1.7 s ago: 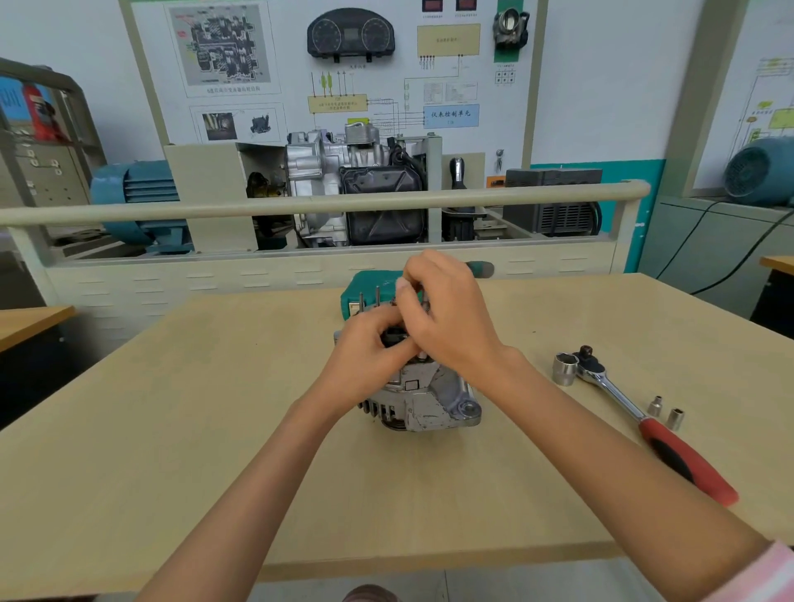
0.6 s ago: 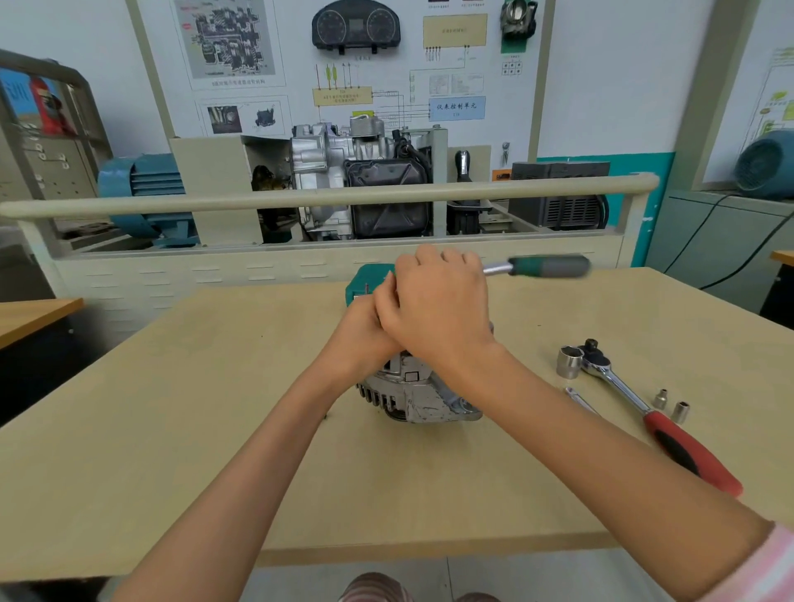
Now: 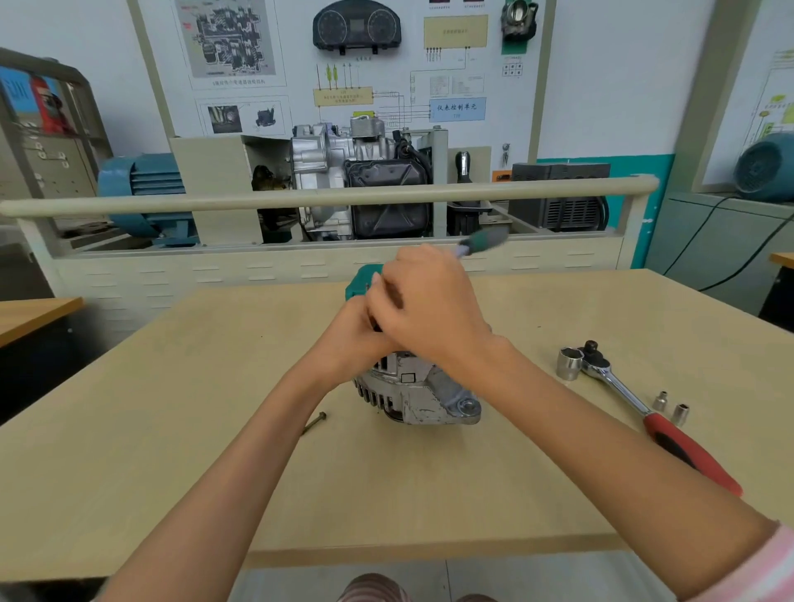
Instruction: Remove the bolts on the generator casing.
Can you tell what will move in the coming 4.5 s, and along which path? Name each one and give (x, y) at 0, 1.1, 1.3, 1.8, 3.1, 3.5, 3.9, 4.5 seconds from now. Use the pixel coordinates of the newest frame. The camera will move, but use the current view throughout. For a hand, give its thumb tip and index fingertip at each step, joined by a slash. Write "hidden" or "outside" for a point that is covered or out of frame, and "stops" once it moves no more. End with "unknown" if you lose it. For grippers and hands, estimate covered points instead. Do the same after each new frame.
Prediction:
ratchet wrench with green and grey handle: (466, 247) (436, 243) (508, 267) (474, 252) (511, 266) (446, 241) (458, 246) (452, 246)
left hand: (413, 331)/(426, 315) (421, 332)/(422, 330) (407, 320)/(424, 303) (414, 329)/(427, 313) (414, 328)/(429, 302) (421, 332)/(428, 321) (429, 336)/(430, 329) (420, 337)/(428, 331)
right hand: (379, 277)/(393, 301) (393, 257)/(407, 290) (377, 282)/(402, 294) (378, 274)/(389, 299) (385, 280)/(407, 292) (384, 270)/(401, 306) (393, 258)/(416, 293) (382, 265)/(405, 298)

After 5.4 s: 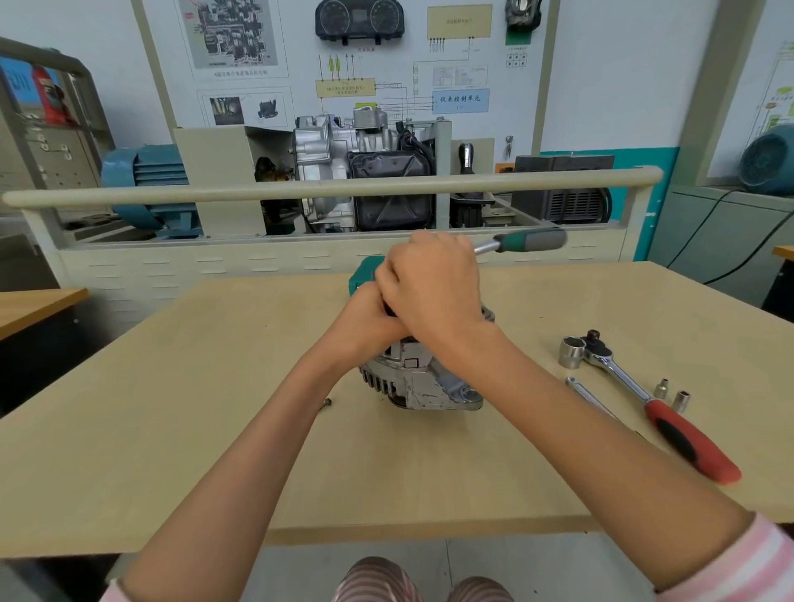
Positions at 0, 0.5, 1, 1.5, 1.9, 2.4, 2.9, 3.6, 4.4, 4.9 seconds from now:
ratchet wrench with green and grey handle: (499, 243) (502, 244) (468, 232) (475, 241) (479, 244) (495, 245) (497, 246) (478, 241) (498, 248) (468, 238)
left hand: (417, 321)/(416, 320) (415, 324)/(415, 322) (421, 321)/(430, 309) (427, 312)/(427, 311) (427, 317)/(434, 312) (425, 322)/(432, 310) (417, 319)/(421, 314) (432, 317)/(439, 311) (418, 315)/(431, 304) (425, 315)/(424, 313)
right hand: (386, 248)/(391, 271) (390, 252)/(395, 274) (385, 256)/(409, 284) (395, 259)/(418, 280) (387, 248)/(414, 281) (388, 247)/(400, 277) (386, 249)/(399, 276) (395, 250)/(418, 282) (398, 259)/(409, 280) (398, 254)/(416, 280)

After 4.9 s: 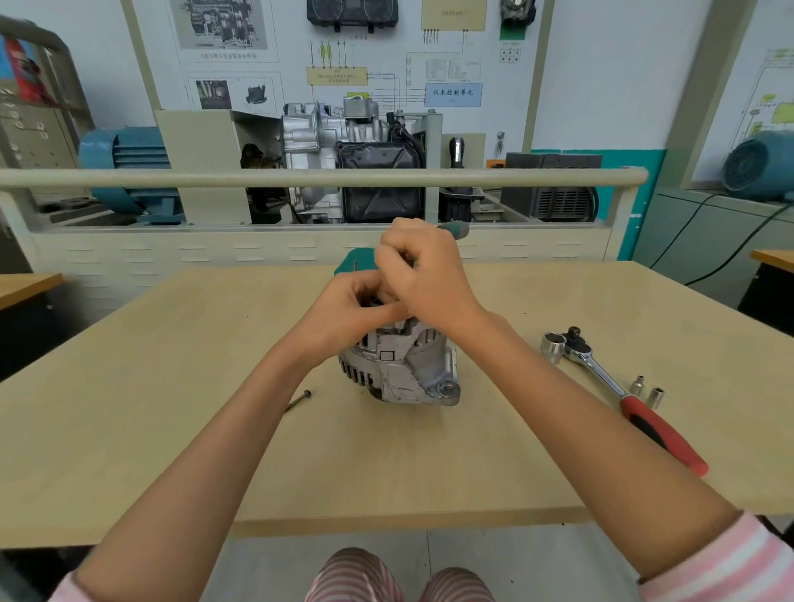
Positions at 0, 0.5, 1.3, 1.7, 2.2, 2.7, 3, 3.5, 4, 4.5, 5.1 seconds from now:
ratchet wrench with green and grey handle: (449, 230) (449, 227) (498, 247) (448, 228) (456, 236) (465, 233) (490, 241) (462, 236) (452, 228) stops
left hand: (406, 308)/(405, 306) (406, 309)/(414, 305) (399, 312)/(410, 299) (398, 308)/(408, 296) (406, 310)/(413, 302) (405, 311)/(413, 300) (402, 308)/(412, 283) (402, 312)/(410, 297) (400, 311)/(411, 294) (399, 306)/(410, 288) (398, 306)/(411, 287)
right hand: (378, 245)/(395, 271) (371, 242)/(387, 275) (371, 243)/(391, 253) (364, 244)/(380, 271) (374, 243)/(393, 270) (369, 246)/(387, 272) (368, 245)/(385, 260) (369, 242)/(383, 267) (364, 248)/(383, 272) stops

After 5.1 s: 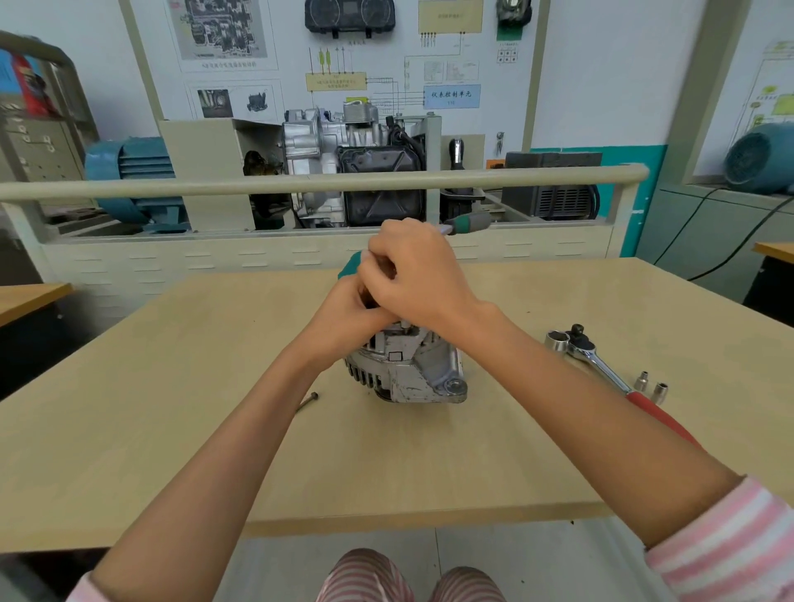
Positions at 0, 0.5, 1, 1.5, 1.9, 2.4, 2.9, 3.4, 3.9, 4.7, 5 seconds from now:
ratchet wrench with green and grey handle: (453, 226) (469, 236) (471, 248) (489, 249) (458, 231) (432, 221) (449, 225) (488, 244) (490, 247) (458, 230) (438, 225)
left hand: (402, 308)/(414, 289) (407, 308)/(416, 296) (407, 303)/(414, 298) (406, 307)/(408, 309) (402, 307)/(414, 292) (412, 308)/(415, 300) (408, 311)/(418, 296) (401, 304)/(409, 280) (396, 301)/(411, 279) (405, 309)/(410, 298) (406, 308)/(415, 297)
right hand: (363, 251)/(387, 273) (371, 249)/(395, 272) (375, 246)/(400, 269) (379, 238)/(397, 258) (369, 249)/(379, 270) (382, 246)/(395, 277) (371, 247)/(385, 278) (363, 250)/(384, 268) (366, 258)/(385, 269) (362, 239)/(384, 274) (370, 240)/(383, 275)

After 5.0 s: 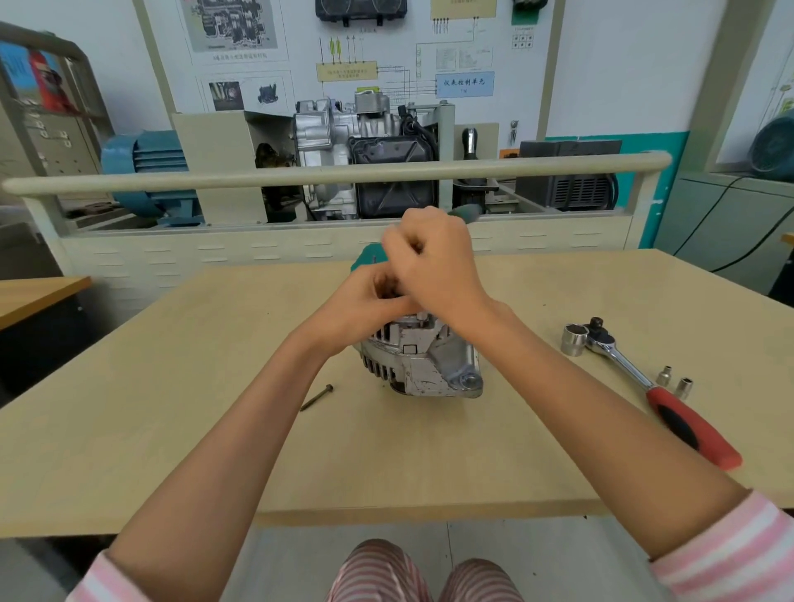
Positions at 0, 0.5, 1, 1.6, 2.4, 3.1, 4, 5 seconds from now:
ratchet wrench with green and grey handle: (458, 215) (467, 215) (468, 215) (469, 221) (455, 213) (510, 235) (456, 214) (466, 213)
left hand: (422, 300)/(432, 289) (429, 300)/(429, 295) (429, 303)/(431, 301) (421, 302)/(427, 295) (425, 301)/(424, 292) (418, 292)/(428, 267) (422, 300)/(426, 292) (429, 300)/(439, 290)
right hand: (387, 230)/(401, 267) (398, 219)/(418, 254) (387, 227)/(412, 261) (381, 226)/(409, 261) (390, 227)/(404, 259) (386, 246)/(403, 256) (395, 227)/(405, 262) (390, 232)/(412, 263)

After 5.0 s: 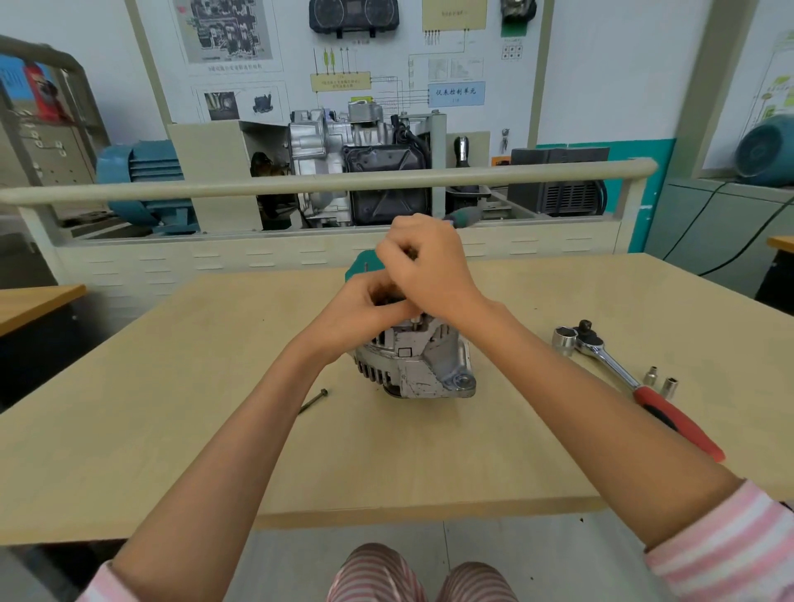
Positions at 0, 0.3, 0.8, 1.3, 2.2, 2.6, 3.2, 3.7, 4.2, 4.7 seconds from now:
ratchet wrench with green and grey handle: (453, 220) (453, 222) (462, 225) (480, 219) (499, 237) (416, 267) (474, 223) (439, 213) (463, 226) (433, 215)
left hand: (420, 304)/(429, 294) (423, 303)/(429, 296) (417, 305)/(422, 302) (405, 299)/(418, 280) (411, 296)/(419, 263) (424, 299)/(428, 302) (415, 304)/(425, 291) (414, 303)/(426, 290) (418, 309)/(427, 300) (417, 308)/(423, 301)
right hand: (381, 239)/(402, 269) (390, 221)/(405, 261) (378, 217)/(399, 269) (370, 253)/(386, 269) (377, 246)/(389, 262) (401, 212)/(410, 250) (379, 236)/(381, 272) (379, 234)/(390, 270) (394, 222)/(404, 266) (391, 222)/(403, 265)

